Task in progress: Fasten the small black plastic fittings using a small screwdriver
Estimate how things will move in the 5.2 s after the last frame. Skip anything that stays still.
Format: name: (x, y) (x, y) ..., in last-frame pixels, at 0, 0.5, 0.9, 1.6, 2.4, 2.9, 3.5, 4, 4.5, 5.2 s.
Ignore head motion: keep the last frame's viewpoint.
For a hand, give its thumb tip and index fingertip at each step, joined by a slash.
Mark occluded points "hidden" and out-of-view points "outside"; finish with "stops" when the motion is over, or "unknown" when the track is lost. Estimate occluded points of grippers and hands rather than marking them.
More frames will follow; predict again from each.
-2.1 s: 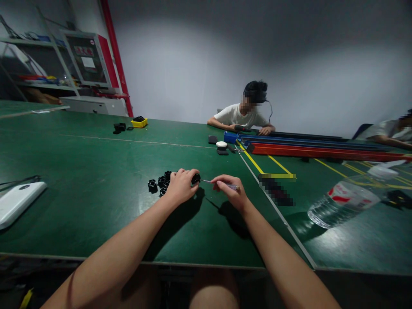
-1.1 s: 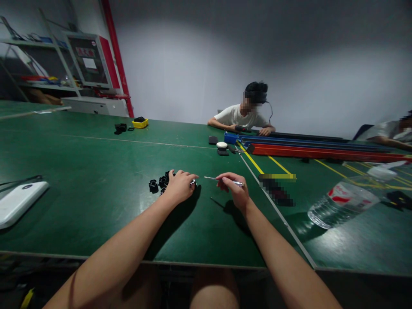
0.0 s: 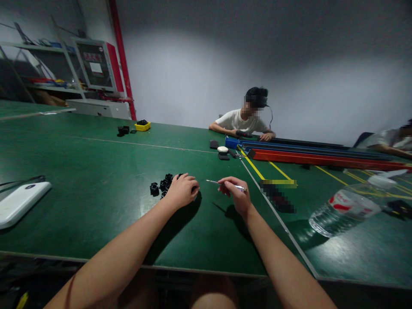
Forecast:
small silver screwdriver: (227, 185) (227, 184) (228, 184) (229, 184) (232, 181) (231, 181) (231, 181) (232, 180) (234, 179) (233, 184)
small black plastic fitting: (154, 189) (154, 187) (154, 186) (163, 183) (208, 203) (208, 205) (207, 206) (207, 201) stops
left hand: (199, 189)/(199, 189) (170, 174)/(167, 173) (161, 186)/(158, 180) (169, 188)/(171, 178) (202, 205)/(220, 202) (201, 204)/(223, 199) (200, 206)/(225, 196) (209, 206)/(212, 193) (208, 203)/(213, 191) (212, 202)/(213, 190)
right hand: (224, 182)/(219, 184) (224, 181)/(219, 183) (224, 181)/(219, 183) (226, 180)/(222, 183) (228, 177)/(224, 177) (227, 177)/(223, 178) (227, 178)/(223, 178) (226, 178)/(224, 177) (227, 176)/(226, 175) (224, 193)/(226, 190)

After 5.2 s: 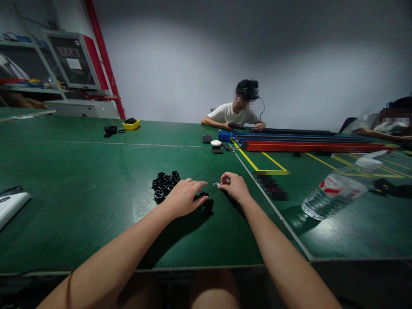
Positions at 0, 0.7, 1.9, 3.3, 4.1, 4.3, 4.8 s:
small silver screwdriver: (227, 178) (225, 178) (224, 176) (216, 179) (214, 178) (212, 176) (211, 176)
left hand: (208, 198)/(208, 185) (205, 192)/(206, 185) (202, 189)/(206, 184) (208, 190)/(211, 187) (201, 185)/(203, 187) (195, 182)/(198, 183) (191, 172)/(191, 173)
right hand: (220, 187)/(221, 184) (219, 188)/(219, 183) (219, 185)/(217, 180) (207, 189)/(211, 183) (206, 184)/(211, 181) (215, 171)/(212, 179) (218, 172)/(210, 175)

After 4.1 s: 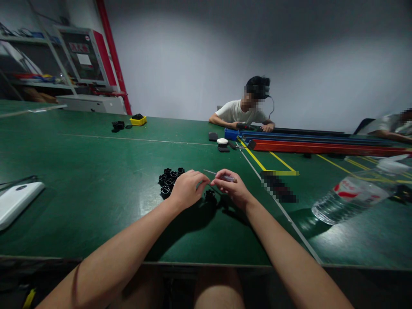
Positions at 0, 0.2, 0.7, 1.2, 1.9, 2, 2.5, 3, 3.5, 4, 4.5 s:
left hand: (207, 182)/(209, 184) (201, 179)/(204, 180) (197, 169)/(197, 170) (199, 170)/(200, 172) (200, 170)/(201, 169) stops
right hand: (213, 181)/(217, 179) (222, 169)/(218, 177) (225, 170)/(217, 173) (219, 176)/(215, 175) (219, 175)/(215, 174) (219, 175)/(214, 174) (215, 178)/(209, 175) stops

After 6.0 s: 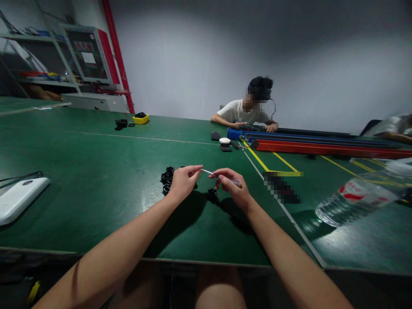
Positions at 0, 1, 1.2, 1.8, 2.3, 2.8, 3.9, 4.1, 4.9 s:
small silver screwdriver: (221, 177) (226, 174) (226, 174) (227, 175) (228, 182) (224, 183) stops
small black plastic fitting: (212, 194) (211, 194) (209, 193) (201, 177) (201, 178) stops
left hand: (201, 170)/(203, 167) (217, 203)/(216, 187) (213, 200)/(213, 191) (203, 182)/(204, 171) (203, 182)/(207, 173) (205, 185)/(208, 174) (205, 186)/(210, 176) stops
right hand: (218, 177)/(214, 175) (219, 172)/(218, 171) (220, 172)/(219, 171) (225, 173)/(222, 174) (223, 179)/(220, 180) (217, 184)/(214, 185) (215, 187)/(212, 187) stops

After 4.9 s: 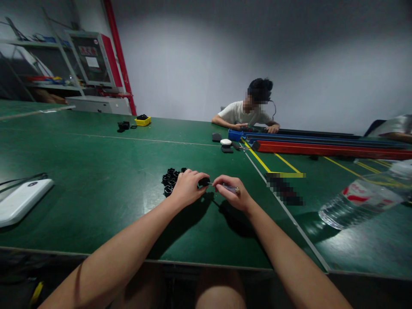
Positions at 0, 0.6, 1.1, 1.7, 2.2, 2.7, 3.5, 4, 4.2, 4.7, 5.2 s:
small silver screwdriver: (224, 186) (225, 186) (224, 188) (224, 187) (224, 188) (236, 176) stops
small black plastic fitting: (203, 182) (204, 182) (204, 184) (205, 184) (204, 185) (202, 184) (200, 188) stops
left hand: (207, 186)/(209, 179) (206, 186)/(210, 179) (207, 188)/(209, 181) (207, 188)/(209, 181) (207, 191)/(208, 184) (205, 187)/(205, 181) (204, 191)/(201, 187) (204, 191)/(204, 187) stops
right hand: (217, 187)/(214, 189) (217, 188)/(214, 189) (216, 189)/(214, 190) (217, 188)/(214, 190) (215, 190)/(213, 192) (233, 173)/(231, 175) stops

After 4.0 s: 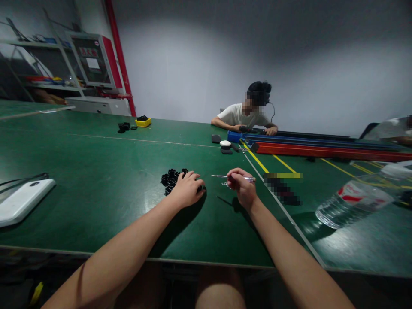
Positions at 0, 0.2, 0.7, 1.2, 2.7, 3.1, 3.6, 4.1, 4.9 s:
left hand: (204, 191)/(204, 187) (204, 191)/(205, 187) (204, 192)/(205, 185) (204, 192)/(204, 184) (206, 186)/(199, 177) (203, 179)/(195, 172) (186, 171)/(178, 175) (179, 168)/(175, 169) (209, 190)/(213, 177)

